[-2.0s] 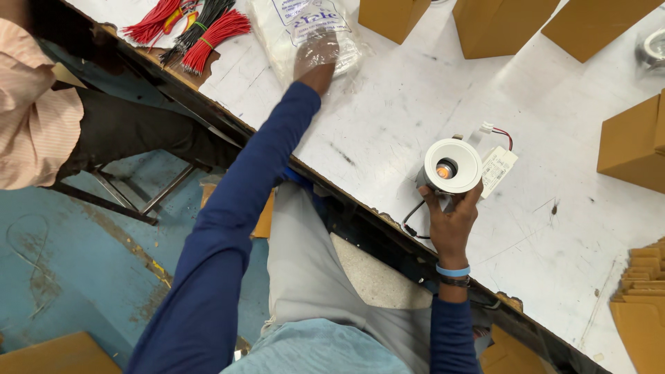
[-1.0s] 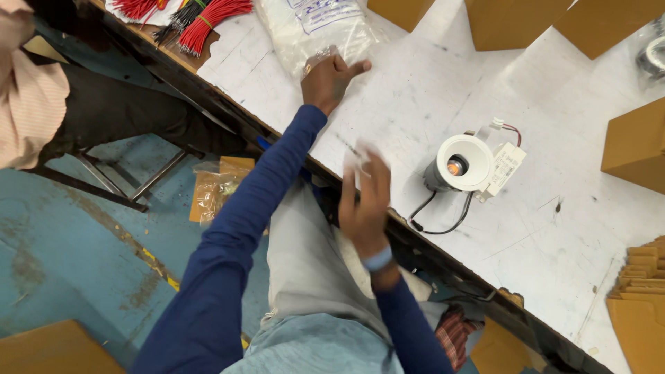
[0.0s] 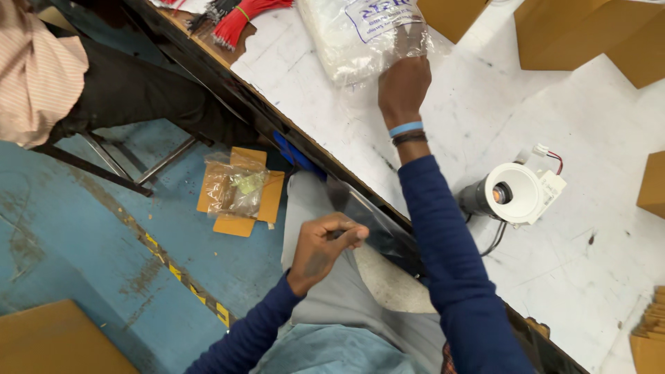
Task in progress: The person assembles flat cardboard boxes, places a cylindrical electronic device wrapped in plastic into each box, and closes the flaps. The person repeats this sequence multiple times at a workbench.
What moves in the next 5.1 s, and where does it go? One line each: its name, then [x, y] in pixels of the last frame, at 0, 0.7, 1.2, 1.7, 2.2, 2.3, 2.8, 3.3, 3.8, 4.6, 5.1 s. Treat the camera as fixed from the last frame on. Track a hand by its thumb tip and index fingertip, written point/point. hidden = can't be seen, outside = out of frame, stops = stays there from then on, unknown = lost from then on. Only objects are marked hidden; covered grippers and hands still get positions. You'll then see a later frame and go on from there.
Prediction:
white and grey cylindrical downlight: [505, 194] [505, 194] [505, 194] [505, 194] [505, 194] [505, 194] [511, 198] [506, 213] [478, 201] [492, 231] [490, 235]
small clear plastic bag: [364, 216] [405, 253] [474, 278] [494, 337] [497, 265] [513, 227] [516, 218] [521, 225] [481, 195] [492, 221] [480, 234]
left hand: [359, 230]/[361, 234] [410, 250]/[402, 245] [443, 265]/[439, 232] [461, 290]/[457, 287] [493, 199]/[486, 198] [506, 172]/[493, 168] [515, 157]/[497, 156] [517, 168]/[499, 169] [458, 169]/[458, 165] [452, 207]/[464, 184] [447, 219]/[458, 206]
right hand: [388, 59]/[397, 40] [423, 252]/[422, 250] [465, 312]/[475, 295] [526, 316]/[511, 307] [546, 222]/[539, 219] [555, 192]/[547, 191] [541, 189]/[528, 183] [535, 204]/[531, 192] [495, 214]/[500, 206] [512, 227]/[515, 217] [517, 236]/[506, 236]

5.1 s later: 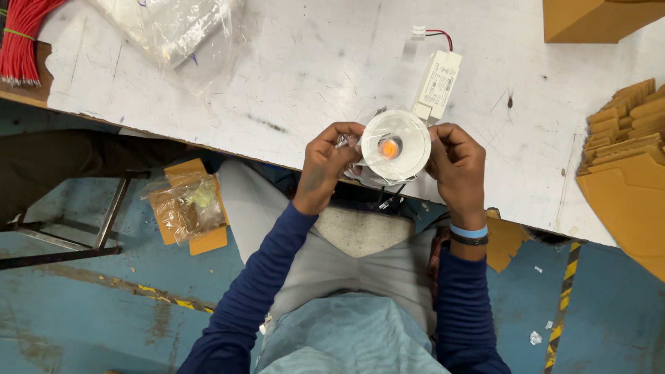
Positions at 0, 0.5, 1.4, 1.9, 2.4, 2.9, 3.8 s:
white and grey cylindrical downlight: [396, 146] [397, 146] [385, 147] [372, 104] [378, 93] [504, 38] [516, 33]
white rectangular LED driver: [439, 85] [439, 85] [439, 85] [419, 131] [422, 124] [563, 72] [570, 66]
small clear plastic bag: [387, 151] [390, 150] [382, 142] [372, 90] [378, 81] [501, 37] [517, 31]
left hand: [358, 148]/[363, 130] [360, 139]/[357, 136] [389, 196]/[362, 136] [342, 57]/[338, 47] [375, 136]/[343, 62] [487, 86]/[472, 23] [407, 152]/[414, 138]
right hand: [429, 132]/[421, 137] [421, 141]/[418, 139] [394, 176]/[415, 140] [426, 60]/[429, 59] [526, 181]/[563, 169] outside outside

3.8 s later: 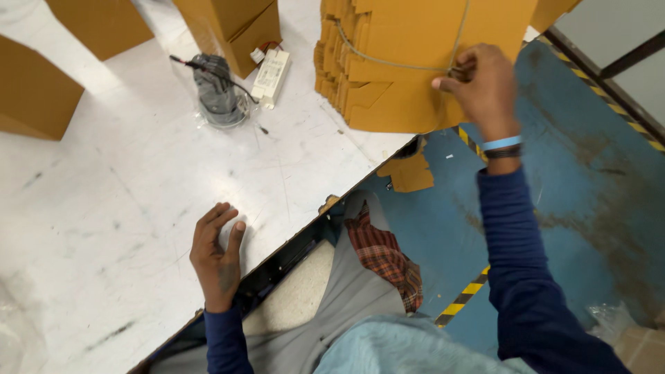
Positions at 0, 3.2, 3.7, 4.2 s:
left hand: [241, 224]/[234, 211] [383, 3]/outside outside [376, 3]/outside

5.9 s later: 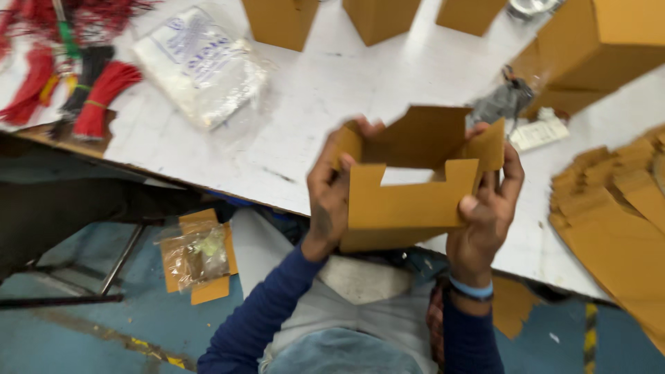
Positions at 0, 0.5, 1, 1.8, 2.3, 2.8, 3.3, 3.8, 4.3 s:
white and grey cylindrical downlight: [501, 104] [501, 104] [501, 104] [501, 104] [501, 104] [501, 104] [501, 104] [505, 122] [414, 113]
white rectangular LED driver: [538, 134] [538, 134] [538, 134] [538, 134] [538, 134] [538, 134] [538, 134] [538, 134] [414, 211]
small clear plastic bag: [502, 102] [502, 102] [502, 102] [502, 102] [502, 102] [502, 102] [502, 102] [503, 121] [406, 109]
brown cardboard box: [416, 182] [409, 187] [410, 198] [413, 204] [369, 140] [361, 138] [363, 131] [345, 122] [370, 110]
left hand: [347, 152]/[363, 123] [389, 194]/[386, 163] [393, 207]/[391, 168] [392, 261]/[399, 187] [303, 135]/[323, 140] [364, 213]/[295, 130] [362, 195]/[310, 121] [344, 190]/[289, 107] [372, 169]/[332, 97]
right hand: [460, 196]/[499, 144] [438, 201]/[458, 173] [441, 202]/[430, 182] [485, 186]/[479, 172] [518, 224]/[500, 191] [382, 164]/[363, 150] [385, 153]/[366, 139] [515, 136]/[520, 97] [431, 136]/[447, 82]

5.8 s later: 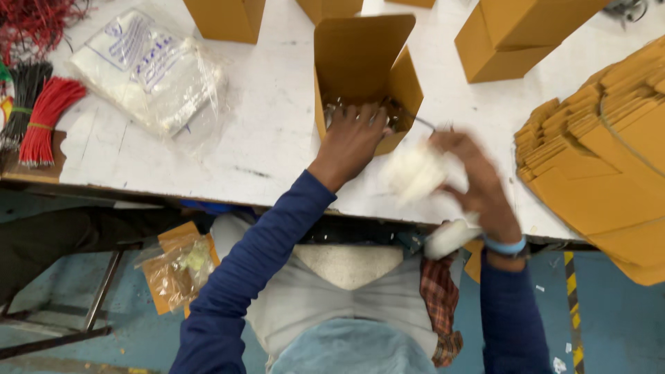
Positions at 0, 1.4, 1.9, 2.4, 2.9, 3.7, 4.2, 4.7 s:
white and grey cylindrical downlight: [359, 117] [350, 131] [354, 130] [363, 132] [371, 126] [380, 135] [386, 142] [386, 142]
white rectangular LED driver: [452, 238] [352, 99] [358, 94] [358, 103] [365, 90] [351, 110] [343, 109] [356, 110]
brown cardboard box: [366, 88] [362, 105] [365, 105] [362, 108] [373, 101] [367, 112] [374, 117] [372, 108]
left hand: [389, 138]/[379, 118] [368, 158]/[386, 138] [383, 166]/[367, 135] [381, 180]/[372, 154] [378, 186]/[381, 141] [395, 154]/[387, 129] [391, 127]/[400, 105] [382, 126]/[396, 100]
right hand: [423, 188]/[420, 153] [384, 100]/[365, 89] [382, 101]/[372, 80] [379, 106]/[369, 84] [388, 98]/[393, 87] [390, 119]/[378, 110] [419, 125]/[425, 116] [407, 144]/[403, 131]

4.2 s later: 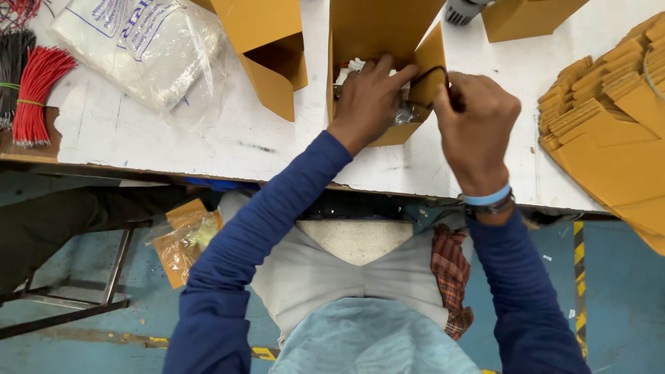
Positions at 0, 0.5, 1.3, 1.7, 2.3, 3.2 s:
white rectangular LED driver: [351, 75] [366, 76] [394, 77] hidden hidden hidden
brown cardboard box: [384, 83] [384, 71] [393, 79] [398, 92] [386, 89] [521, 69]
left hand: [403, 94]/[413, 69] [394, 92]/[410, 62] [398, 94]/[350, 11] [385, 126]/[363, 79] [377, 146]/[381, 127] [387, 139]/[387, 113]
right hand: [437, 89]/[443, 79] [420, 112]/[416, 98] [412, 114]/[446, 69] [428, 104]/[419, 115] [421, 119]/[441, 90] [514, 119]/[516, 53]

